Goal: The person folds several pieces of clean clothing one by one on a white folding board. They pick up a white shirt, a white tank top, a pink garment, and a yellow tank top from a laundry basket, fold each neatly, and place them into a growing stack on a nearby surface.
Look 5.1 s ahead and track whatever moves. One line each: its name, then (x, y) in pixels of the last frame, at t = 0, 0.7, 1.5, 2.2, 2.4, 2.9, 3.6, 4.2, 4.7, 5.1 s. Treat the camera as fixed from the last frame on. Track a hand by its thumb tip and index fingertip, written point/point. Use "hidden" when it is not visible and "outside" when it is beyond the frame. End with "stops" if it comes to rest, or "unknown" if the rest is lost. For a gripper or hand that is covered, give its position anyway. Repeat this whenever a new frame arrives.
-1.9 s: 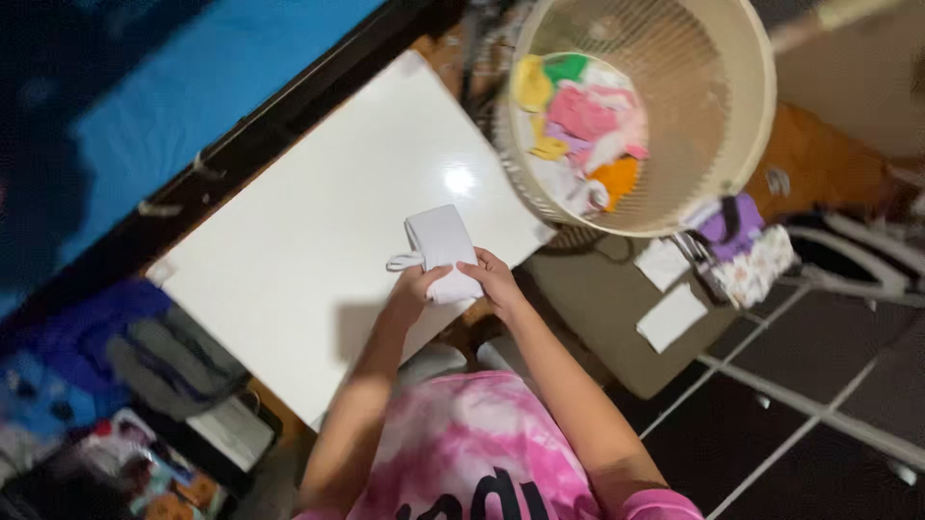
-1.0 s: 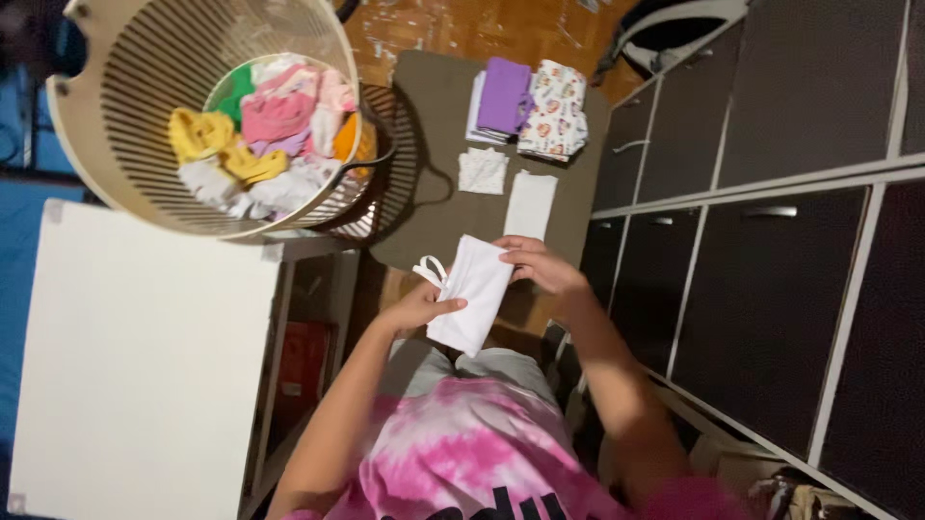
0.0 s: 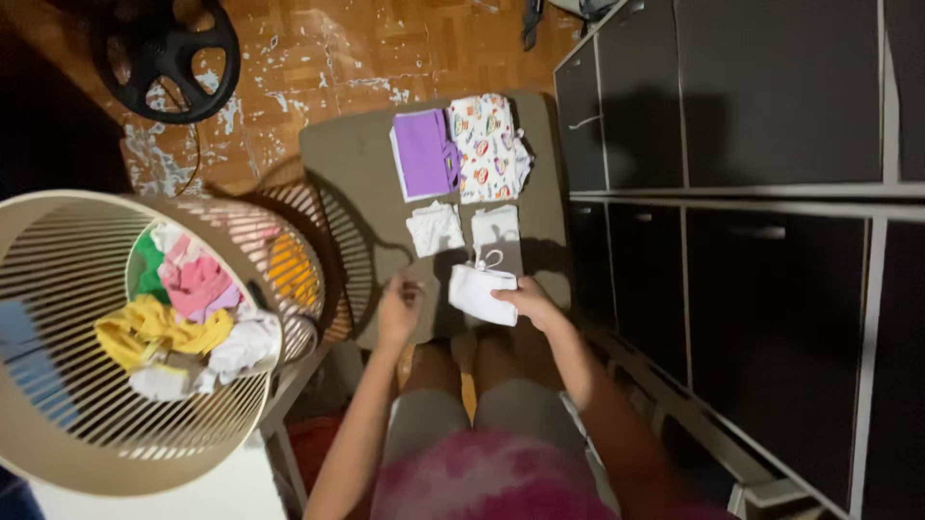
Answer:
white tank top: (483, 293) (458, 145) (428, 143) (445, 147) stops
pink underwear: (194, 282) (194, 282) (194, 282) (194, 282) (194, 282) (194, 282) (194, 282) (73, 390) outside outside
left hand: (413, 292)/(409, 273) (437, 255)/(429, 234) (434, 241)/(428, 230) (391, 287)/(386, 272) (310, 359)/(302, 340) outside/(96, 514) (54, 406)/(58, 394) outside outside outside
right hand: (493, 292)/(491, 284) (470, 167)/(469, 161) (440, 170)/(438, 166) (423, 279)/(413, 285) (348, 336)/(336, 352) outside (165, 290)/(164, 286) outside outside outside

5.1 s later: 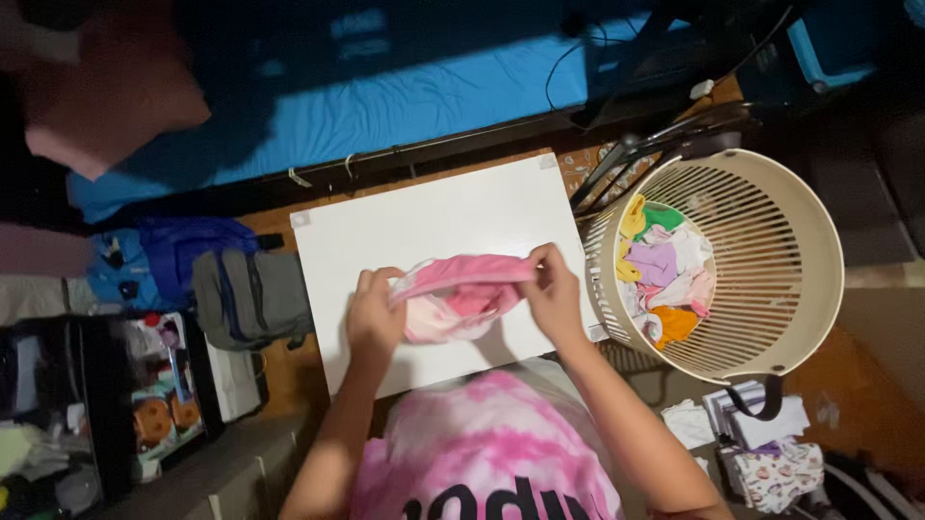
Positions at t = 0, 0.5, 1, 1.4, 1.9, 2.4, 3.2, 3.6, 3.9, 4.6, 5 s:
pink underwear: (460, 293) (493, 310) (458, 273) (472, 296) (485, 280) (473, 281) (457, 260) (459, 275) (433, 294) (458, 276) (472, 268)
left hand: (398, 301)/(400, 278) (469, 342)/(477, 335) (438, 312)/(430, 294) (453, 345)/(446, 344) (441, 338)/(438, 324) (457, 299)/(454, 269) (402, 302)/(398, 295) (406, 311)/(402, 301) (487, 364)/(485, 336) (430, 298)/(421, 293) (473, 308)/(458, 301)
right hand: (521, 274)/(529, 270) (513, 263)/(498, 264) (523, 305)/(498, 285) (539, 301)/(506, 288) (539, 304)/(516, 278) (482, 297)/(469, 293) (521, 270)/(515, 262) (515, 253)/(511, 242) (474, 269)/(483, 232) (487, 295)/(477, 284) (495, 275)/(490, 253)

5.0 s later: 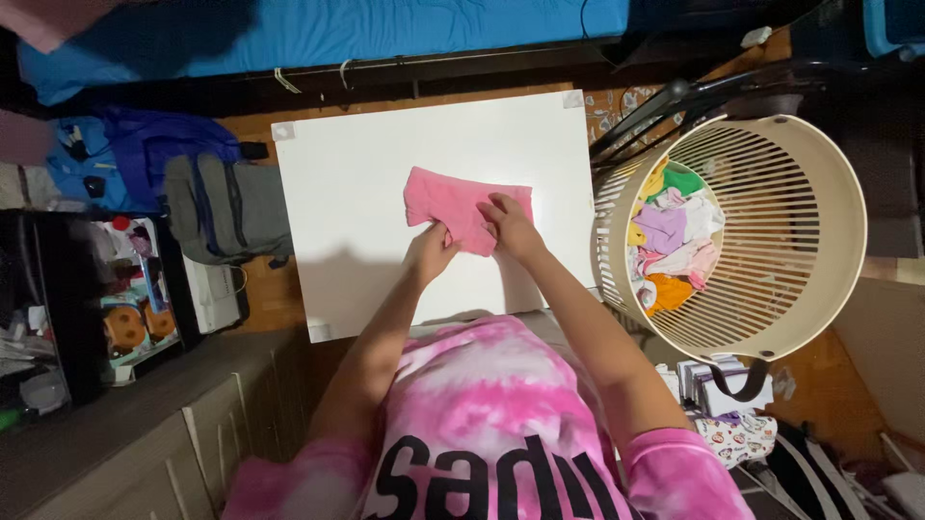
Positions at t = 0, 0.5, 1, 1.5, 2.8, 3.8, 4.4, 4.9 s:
left hand: (461, 246)/(447, 237) (444, 245)/(440, 261) (440, 244)/(441, 258) (443, 244)/(446, 252) (416, 242)/(415, 238) (495, 220)/(501, 185) (493, 214)/(499, 185) (471, 176)/(464, 167)
right hand: (490, 216)/(488, 191) (492, 222)/(500, 216) (481, 240)/(493, 224) (474, 230)/(467, 220) (444, 247)/(450, 207) (499, 249)/(496, 246) (510, 209)/(519, 203) (480, 235)/(473, 217)

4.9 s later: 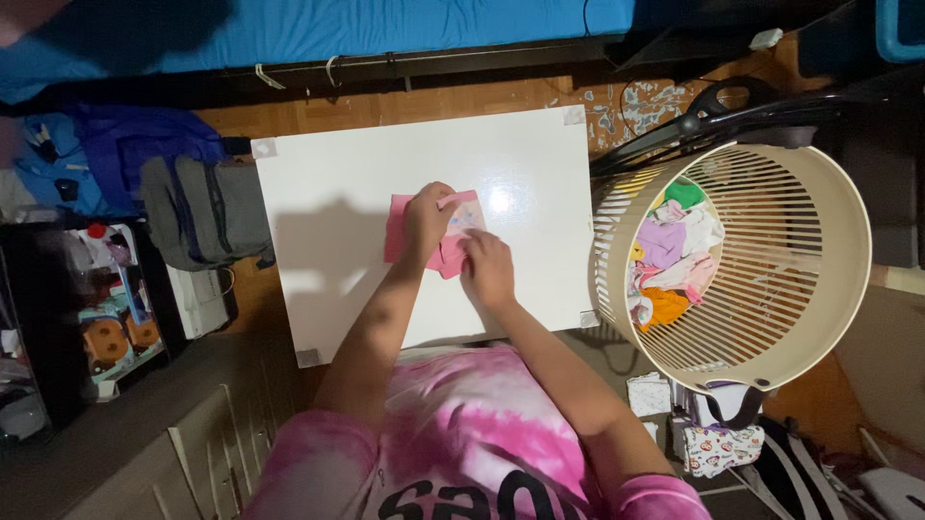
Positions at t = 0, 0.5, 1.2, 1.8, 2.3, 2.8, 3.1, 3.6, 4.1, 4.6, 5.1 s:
pink underwear: (438, 231) (438, 230) (447, 240) (448, 251) (456, 240) (451, 238) (450, 235) (454, 227) (454, 227) (452, 213) (450, 216)
left hand: (458, 200)/(452, 191) (477, 244)/(478, 207) (402, 255)/(378, 244) (426, 279)/(412, 273) (459, 276)/(466, 260) (456, 282)/(463, 257) (428, 273)/(428, 266) (429, 258)/(426, 255) (441, 269)/(433, 253) (464, 245)/(473, 204) (478, 245)/(463, 211)
right hand: (468, 263)/(461, 245) (488, 265)/(483, 254) (426, 227)/(425, 219) (415, 227)/(437, 222) (465, 209)/(460, 201) (459, 215)/(464, 193) (453, 247)/(435, 221) (454, 242)/(444, 211) (460, 243)/(449, 212) (471, 249)/(480, 229) (463, 202)/(469, 181)

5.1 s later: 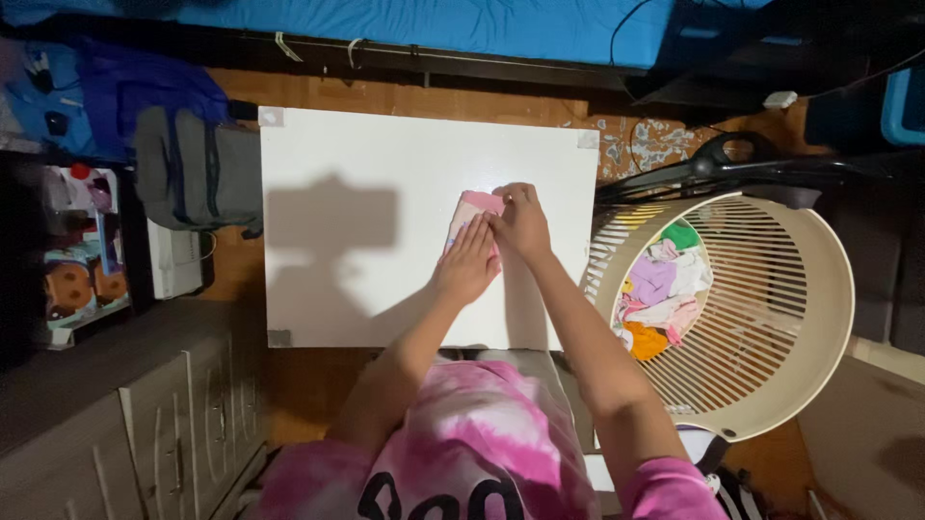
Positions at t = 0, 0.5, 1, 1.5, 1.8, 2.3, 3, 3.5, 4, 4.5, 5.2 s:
pink underwear: (476, 227) (466, 237) (465, 257) (471, 264) (467, 277) (483, 242) (493, 246) (473, 252) (467, 251) (459, 251) (467, 267)
left hand: (498, 260)/(488, 225) (499, 283)/(495, 252) (444, 227)/(468, 238) (461, 240)/(460, 249) (463, 249)/(468, 245) (467, 233)/(459, 214) (476, 247)/(468, 257) (466, 258)/(455, 238) (457, 247)/(435, 229) (463, 287)/(476, 255) (454, 270)/(446, 254)
right hand: (491, 216)/(501, 197) (483, 219)/(484, 198) (462, 276)/(468, 255) (478, 255)/(479, 241) (471, 279)/(469, 267) (470, 257)/(476, 239) (509, 256)/(501, 252) (491, 249)/(490, 243) (488, 261)/(505, 252) (488, 277)/(488, 277) (477, 274)/(486, 273)

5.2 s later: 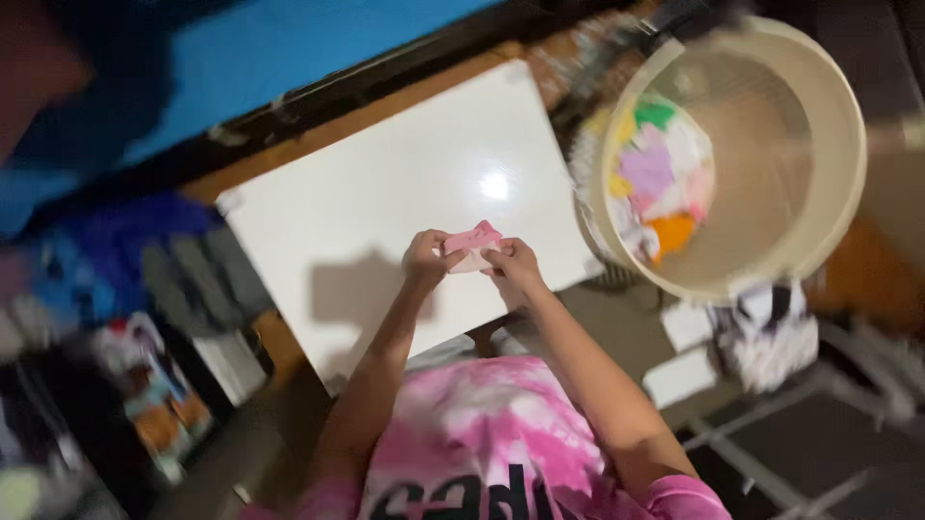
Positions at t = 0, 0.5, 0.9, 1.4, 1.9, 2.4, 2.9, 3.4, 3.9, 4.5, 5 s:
pink underwear: (471, 247) (576, 319) (682, 386) (676, 375) (658, 351) stops
yellow tank top: (622, 140) (622, 140) (622, 140) (622, 140) (622, 140) (622, 140) (622, 140) (622, 140) (632, 116) (721, 136) (610, 237)
left hand: (461, 255)/(447, 244) (583, 312)/(589, 292) (690, 380)/(681, 360) (676, 372)/(668, 359) (662, 351)/(652, 338) (697, 367)/(688, 360) (750, 323)/(755, 309) (754, 185)/(754, 138) (729, 146)/(733, 114) (745, 144)/(759, 87) (625, 183)/(611, 146)
right hand: (483, 249)/(492, 244) (583, 340)/(584, 319) (688, 399)/(687, 387) (688, 389)/(689, 383) (659, 364)/(670, 363) (715, 373)/(708, 362) (786, 334)/(775, 324) (727, 138)/(721, 130) (646, 143)/(658, 123) (773, 132)/(772, 120) (776, 285)/(751, 201)

